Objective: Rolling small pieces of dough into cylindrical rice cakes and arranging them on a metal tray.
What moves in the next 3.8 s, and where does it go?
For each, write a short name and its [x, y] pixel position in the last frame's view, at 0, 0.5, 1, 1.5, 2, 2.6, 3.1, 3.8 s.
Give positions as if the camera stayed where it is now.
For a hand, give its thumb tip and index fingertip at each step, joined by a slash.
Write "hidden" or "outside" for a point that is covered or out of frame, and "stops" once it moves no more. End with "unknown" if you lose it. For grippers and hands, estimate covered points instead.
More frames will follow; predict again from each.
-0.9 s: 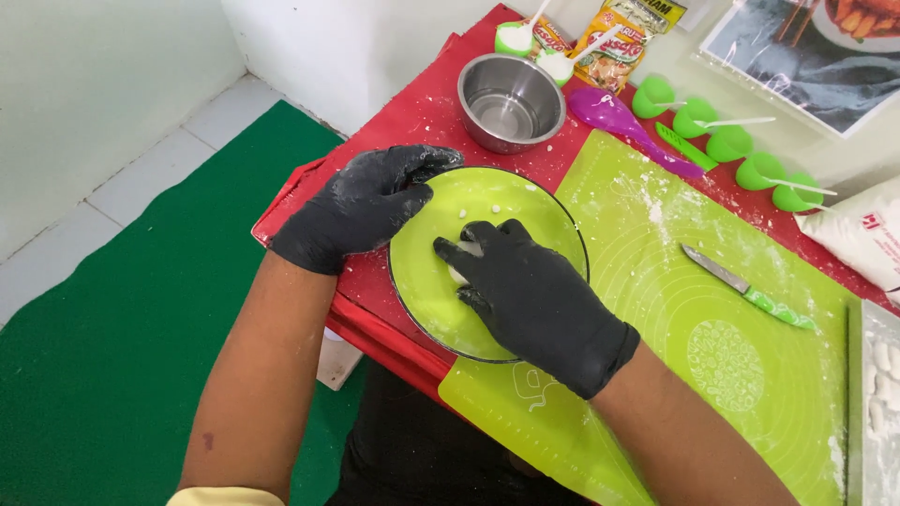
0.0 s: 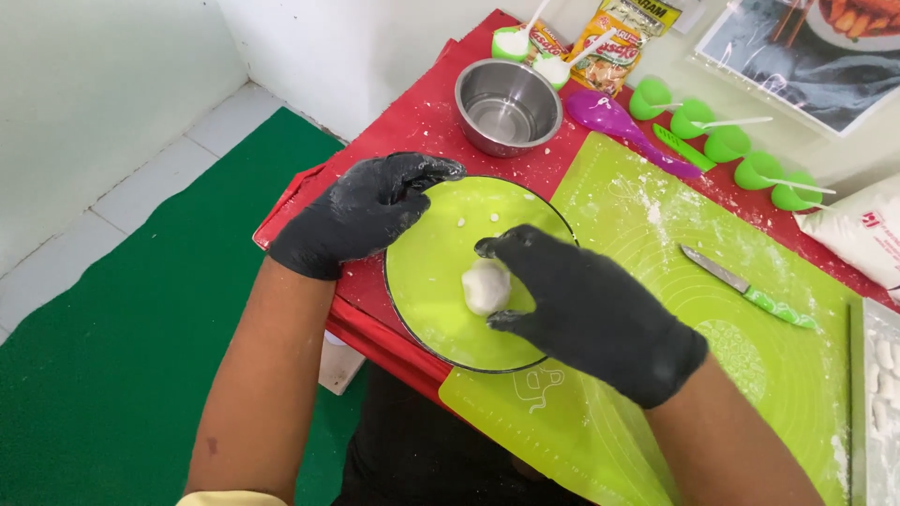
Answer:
white dough lump: [485, 287] [475, 278] [474, 275] [496, 307] [469, 259] [475, 286] [476, 274] [480, 274]
right hand: [498, 318]/[484, 247] [485, 292]/[450, 258] [471, 300]/[451, 261] [494, 323]/[468, 286] [469, 272]/[451, 235] [475, 310]/[440, 277] [478, 294]/[449, 251] [484, 258]/[483, 255]

